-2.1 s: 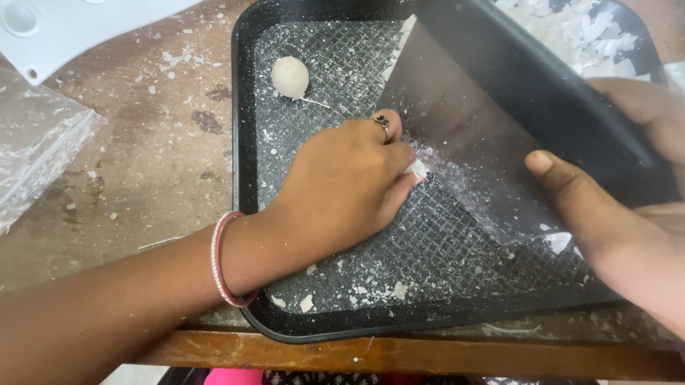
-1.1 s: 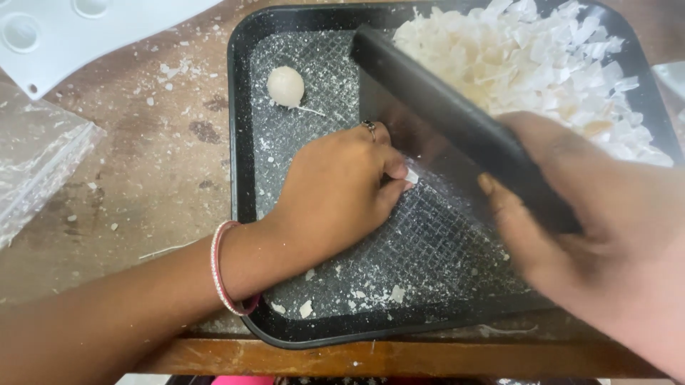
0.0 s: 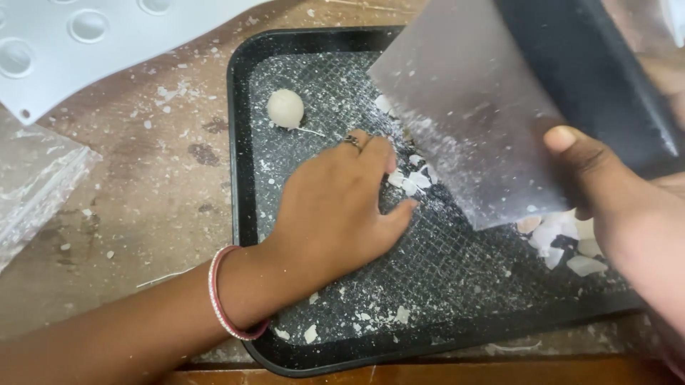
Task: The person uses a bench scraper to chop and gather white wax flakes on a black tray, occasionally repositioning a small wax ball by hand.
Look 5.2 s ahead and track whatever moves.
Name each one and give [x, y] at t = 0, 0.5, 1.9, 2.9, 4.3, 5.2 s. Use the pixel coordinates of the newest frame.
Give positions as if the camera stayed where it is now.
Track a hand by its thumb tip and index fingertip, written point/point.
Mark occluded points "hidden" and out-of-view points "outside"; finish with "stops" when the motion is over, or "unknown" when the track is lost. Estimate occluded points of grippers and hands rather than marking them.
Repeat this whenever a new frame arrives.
steel bench scraper with black handle: [519, 94] [550, 86] [677, 46] [673, 70] [484, 142] [483, 149]
left hand: [414, 209]/[387, 176] [405, 212]/[373, 211] [486, 189]/[503, 169] [513, 180]/[514, 162] [373, 205]/[368, 191] [382, 206]/[369, 200]
right hand: [562, 149]/[580, 173] [594, 106]/[618, 55] outside outside [505, 175]/[524, 125] [502, 194]/[513, 143]

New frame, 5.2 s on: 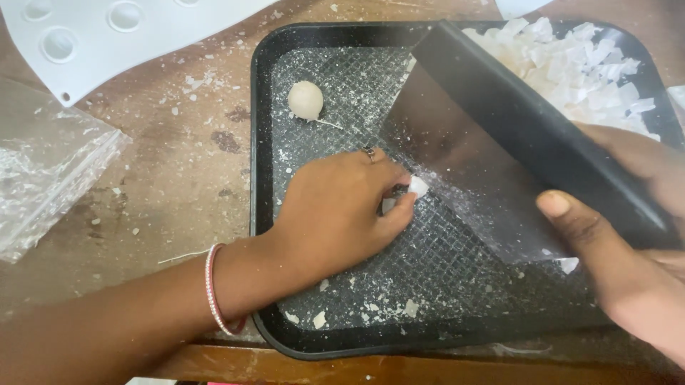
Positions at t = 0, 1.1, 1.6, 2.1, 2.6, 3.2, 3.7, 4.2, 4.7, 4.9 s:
steel bench scraper with black handle: [519, 148] [504, 129] [467, 115] [464, 123] [487, 132] [469, 119] [478, 96] [496, 108] [492, 116] [502, 114]
white wax piece with wick: [417, 186] [416, 184] [417, 185] [417, 187] [422, 190] [421, 193] [426, 191] [432, 192] stops
left hand: [409, 200]/[396, 193] [402, 199]/[390, 205] [398, 202]/[394, 204] [402, 199]/[391, 204] [407, 203]/[394, 206] [411, 209]/[402, 212] [413, 206]/[401, 205] [414, 209]/[405, 198] stops
right hand: [537, 196]/[552, 143] [516, 165]/[529, 170] [482, 148]/[496, 106] [480, 161]/[497, 106] [501, 168]/[520, 120] [481, 154]/[506, 101] [515, 129]/[545, 86] [526, 158]/[544, 113] [519, 163]/[538, 112] [529, 156]/[550, 104]

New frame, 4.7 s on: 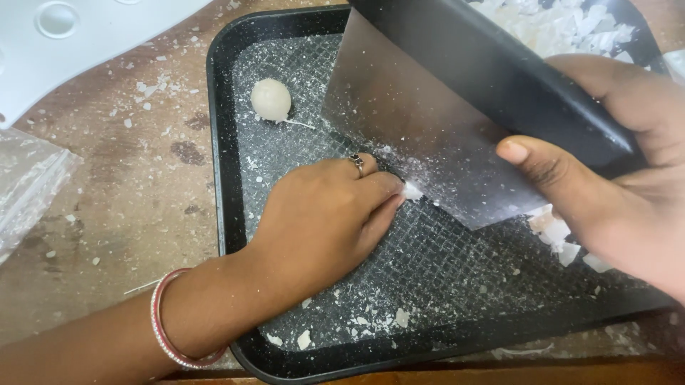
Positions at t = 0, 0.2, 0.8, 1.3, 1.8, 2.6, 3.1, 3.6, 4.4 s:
steel bench scraper with black handle: [471, 102] [480, 98] [481, 102] [489, 88] [487, 104] [487, 115] [506, 101] [496, 113] [493, 117]
left hand: [398, 204]/[389, 196] [394, 203]/[390, 194] [396, 210]/[395, 193] [397, 211]/[399, 195] [399, 213]/[397, 199] [408, 214]/[399, 198] [401, 208]/[390, 207] [402, 211]/[398, 205] [384, 170]/[385, 137]
right hand: [504, 150]/[520, 92] [513, 141]/[531, 83] [514, 149]/[534, 85] [522, 131]/[551, 68] [518, 143]/[545, 83] [514, 149]/[549, 90] [543, 140]/[547, 105] [519, 148]/[562, 83] [514, 169]/[538, 107]

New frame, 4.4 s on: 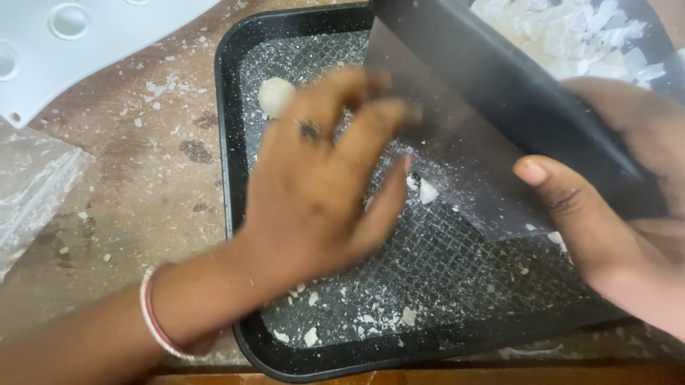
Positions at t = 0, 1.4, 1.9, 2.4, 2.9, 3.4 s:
steel bench scraper with black handle: [503, 115] [474, 130] [470, 116] [578, 32] [538, 45] [471, 156]
left hand: [392, 168]/[393, 134] [364, 121]/[444, 83] [316, 107]/[392, 68] [318, 112]/[396, 72] [327, 110]/[366, 70] [359, 211]/[349, 70]
right hand: [524, 167]/[549, 105] [504, 169]/[519, 112] [503, 151]/[512, 98] [619, 66]/[637, 45] [615, 84]/[594, 76] [511, 191]/[496, 132]

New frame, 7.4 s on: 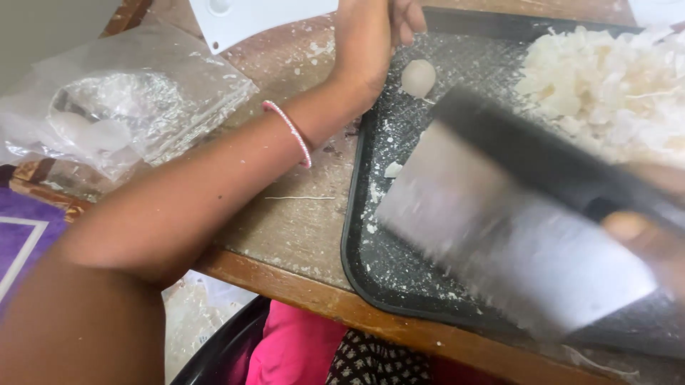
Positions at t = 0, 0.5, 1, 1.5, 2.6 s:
steel bench scraper with black handle: [530, 209] [518, 193] [517, 233] [531, 169] [453, 167]
left hand: outside/[411, 20] outside/[417, 9] outside/[422, 23] outside/[422, 25] outside/[427, 8]
right hand: [659, 240]/[638, 222] [588, 193]/[581, 178] [588, 208]/[582, 182] [585, 187]/[583, 157] [494, 235]/[540, 146]

